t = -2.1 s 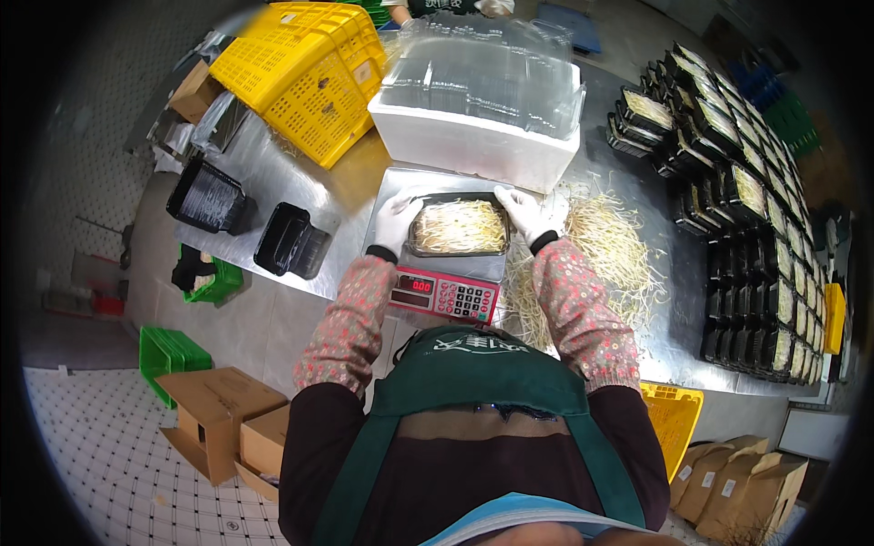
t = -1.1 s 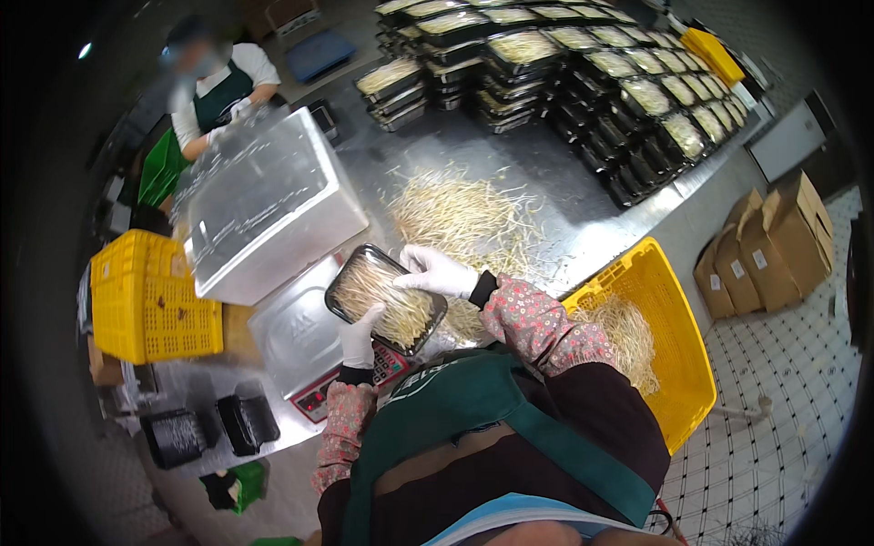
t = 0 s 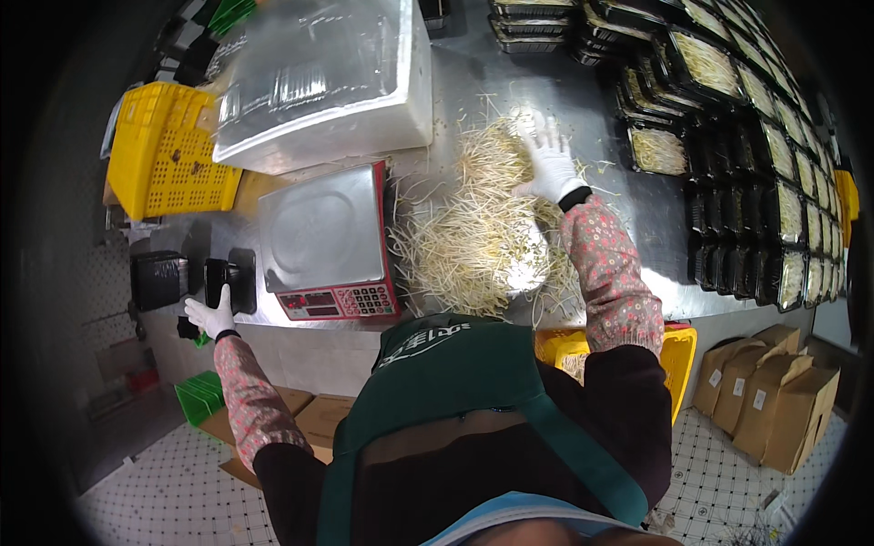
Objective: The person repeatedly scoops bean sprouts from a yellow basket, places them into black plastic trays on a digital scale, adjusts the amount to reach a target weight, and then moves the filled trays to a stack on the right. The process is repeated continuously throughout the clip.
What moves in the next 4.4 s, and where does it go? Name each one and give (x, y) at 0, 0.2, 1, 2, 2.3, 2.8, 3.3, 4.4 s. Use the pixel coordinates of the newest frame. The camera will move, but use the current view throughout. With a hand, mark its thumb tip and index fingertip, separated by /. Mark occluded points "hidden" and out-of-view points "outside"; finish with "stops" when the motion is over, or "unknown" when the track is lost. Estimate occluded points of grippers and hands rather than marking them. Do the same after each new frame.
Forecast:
black plastic tray: (218, 284) (218, 284) (217, 273) (255, 228) (255, 228) (255, 228) (255, 228) (313, 185)
large bunch of bean sprouts: (478, 225) (475, 232) (489, 239) (497, 210) (504, 206) (498, 233) (461, 231) (467, 169)
left hand: (226, 287)/(185, 299) (233, 299)/(193, 299) (236, 283)/(234, 283) (468, 233)/(481, 164) (467, 213)/(464, 192) (455, 252)/(477, 228) (453, 275)/(443, 242) (271, 200)/(248, 190)
right hand: (518, 189)/(522, 120) (520, 200)/(489, 137) (545, 197)/(558, 159) (523, 240)/(526, 185) (547, 208)/(546, 199) (531, 220)/(537, 208) (464, 276)/(494, 203) (488, 203)/(498, 174)

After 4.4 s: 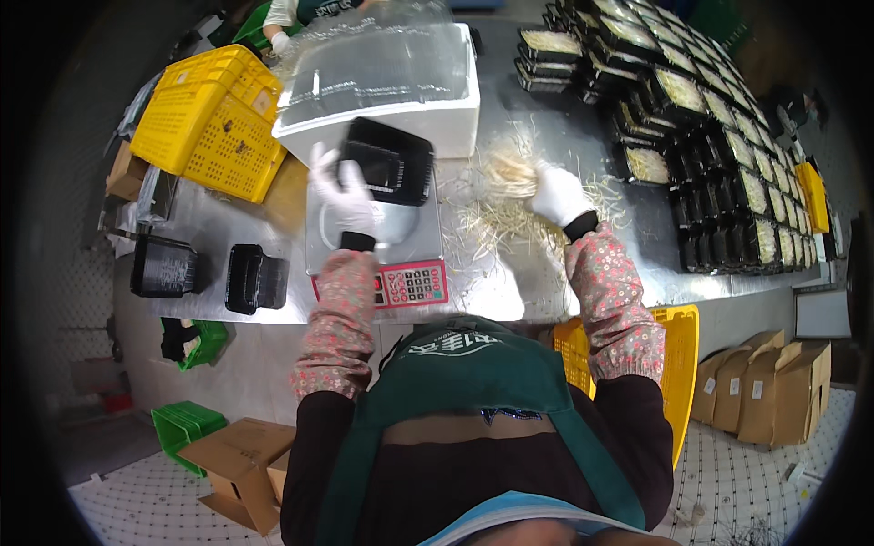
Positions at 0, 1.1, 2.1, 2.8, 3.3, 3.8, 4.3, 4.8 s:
black plastic tray: (386, 162) (393, 207) (389, 205) (385, 203) (388, 205) (380, 206) stops
large bunch of bean sprouts: (512, 168) (402, 206) (405, 201) (394, 206) (401, 205) (393, 207) (383, 210) (383, 210)
left hand: (342, 171)/(323, 157) (362, 219)/(347, 188) (397, 224)/(375, 188) (400, 229)/(379, 191) (392, 220)/(368, 182) (392, 215)/(389, 190) (390, 204)/(389, 169) (484, 218)/(458, 193)
right hand: (530, 193)/(537, 172) (435, 188)/(418, 139) (427, 154)/(429, 153) (387, 222)/(394, 184) (428, 172)/(439, 141) (388, 206)/(399, 168) (451, 237)/(450, 207) (599, 237)/(621, 234)

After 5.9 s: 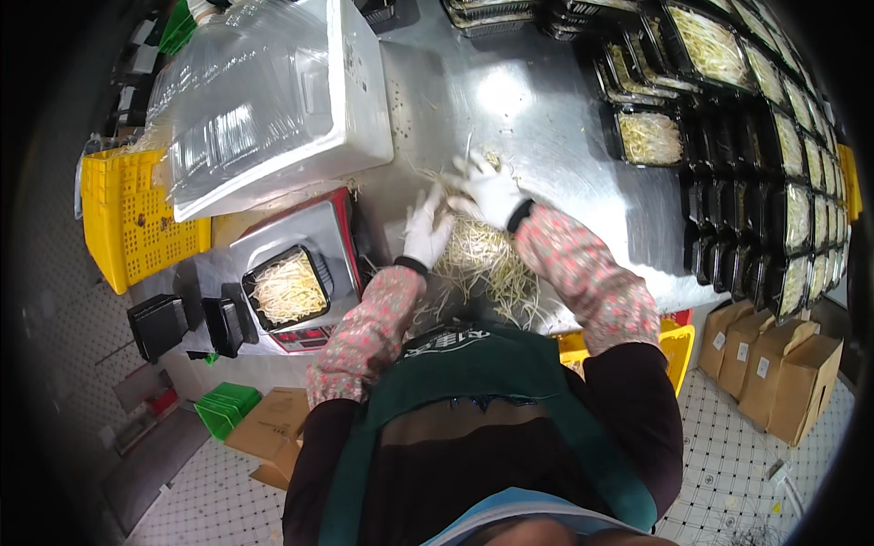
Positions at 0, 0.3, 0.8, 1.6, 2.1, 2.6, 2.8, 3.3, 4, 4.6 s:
handful of bean sprouts: (478, 246) (481, 239) (477, 234) (469, 254) (473, 267) (475, 256) (479, 262) (466, 270) (462, 254) (375, 236)
left hand: (450, 224)/(433, 189) (456, 296)/(448, 236) (429, 270)/(425, 252) (450, 278)/(450, 237) (448, 293)/(454, 269) (451, 267)/(453, 244) (443, 269)/(450, 255) (431, 293)/(432, 276) (437, 337)/(439, 322) (248, 330)/(237, 310)
right hand: (456, 201)/(454, 172) (516, 292)/(504, 233) (538, 246)/(535, 216) (497, 273)/(490, 236) (492, 255)/(489, 235) (501, 274)/(497, 246) (527, 257)/(528, 249) (496, 269)/(498, 234) (476, 263)/(471, 237) (388, 253)/(381, 216)

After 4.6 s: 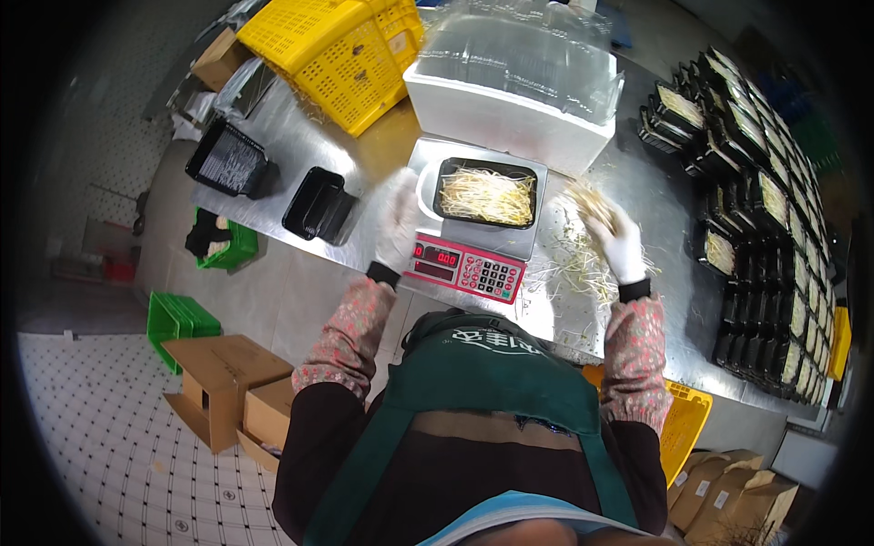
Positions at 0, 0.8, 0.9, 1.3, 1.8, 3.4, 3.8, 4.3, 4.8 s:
black plastic tray: (485, 192) (485, 192) (485, 192) (485, 192) (490, 192) (488, 193) (493, 194) (477, 186) (429, 186)
large bunch of bean sprouts: (485, 194) (485, 194) (485, 194) (485, 194) (500, 197) (506, 198) (494, 196) (470, 192) (448, 189)
handful of bean sprouts: (590, 205) (504, 199) (510, 198) (490, 191) hidden hidden hidden hidden hidden
left hand: (419, 199)/(414, 178) (477, 195)/(483, 171) (479, 194)/(485, 172) (444, 171)/(442, 143) (477, 195)/(486, 168) (490, 203)/(495, 171) (454, 187)/(465, 160) (482, 197)/(484, 172) (433, 192)/(435, 164)
right hand: (589, 222)/(596, 197) (528, 201)/(530, 197) (544, 200)/(546, 198) (599, 238)/(604, 232) (530, 216)/(537, 184) (527, 210)/(535, 204) (602, 215)/(608, 205) (468, 183)/(491, 161) (513, 206)/(519, 177)

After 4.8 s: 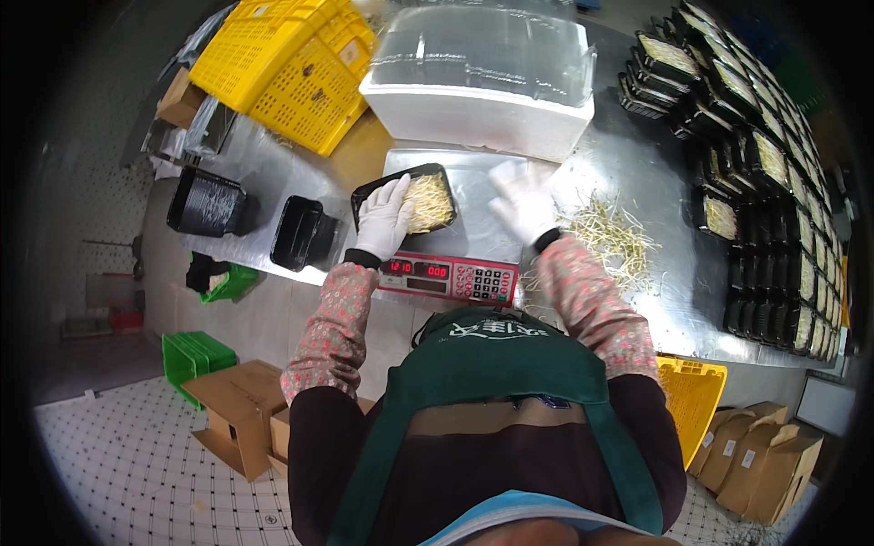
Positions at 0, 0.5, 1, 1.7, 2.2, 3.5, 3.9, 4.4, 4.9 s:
black plastic tray: (404, 202) (466, 190) (474, 189) (468, 193) stops
clear plastic lid: hidden hidden hidden (469, 172) (486, 189) (470, 166) (467, 187) stops
large bunch of bean sprouts: (423, 202) (493, 183) (494, 193) (471, 195) stops
left hand: (409, 207)/(406, 177) (473, 200)/(474, 167) (487, 195)/(475, 153) (398, 170)/(393, 140) (417, 193)/(446, 177) (366, 185)/(360, 168) (425, 170)/(422, 151) (425, 173)/(427, 171) (424, 220)/(422, 220)
right hand: (494, 205)/(496, 173) (475, 220)/(478, 215) (599, 78)/(606, 76) (544, 157)/(520, 119) (540, 164)/(534, 140) (553, 88)/(555, 54) (505, 161)/(503, 149) (498, 163)/(501, 167) (517, 219)/(525, 217)

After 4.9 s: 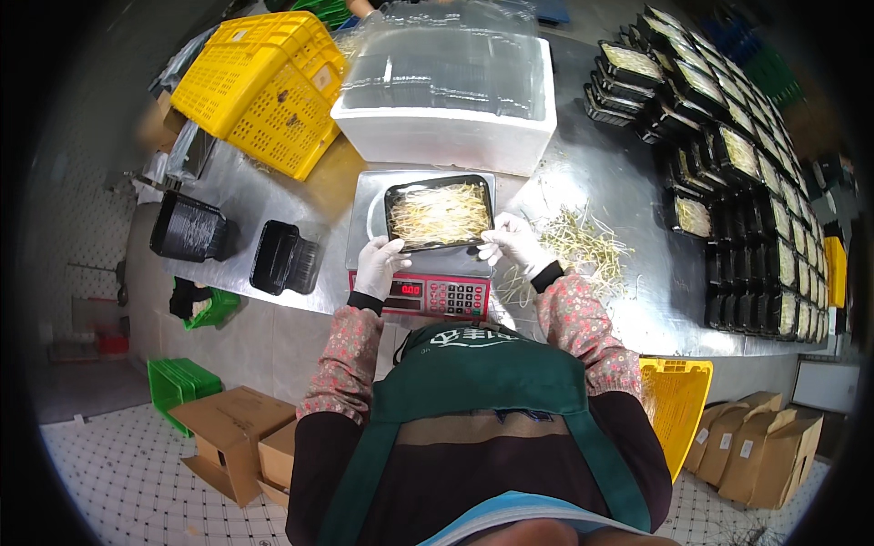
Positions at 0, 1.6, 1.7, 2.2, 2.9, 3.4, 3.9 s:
black plastic tray: (440, 213) (700, 210) stops
black plastic tray: (275, 257) (275, 257) (275, 257) (275, 257) (277, 252) (281, 260) (379, 235)
clear plastic lid: (440, 212) (702, 210) stops
large bunch of bean sprouts: (440, 214) (702, 210) stops
handful of bean sprouts: (584, 248) (584, 248) (583, 240) (572, 247) (565, 184) (460, 189) (362, 214)
left hand: (397, 240)/(395, 240) (491, 229)/(483, 202) (562, 272)/(570, 249) (304, 265)/(268, 264) (300, 272)/(291, 265) (304, 282)/(298, 279) (368, 273)/(378, 260)
right hand: (486, 233)/(494, 231) (663, 231)/(667, 236) (573, 274)/(601, 241) (554, 262)/(555, 252) (570, 185)/(562, 172) (459, 171)/(451, 162) (379, 211)/(372, 193)

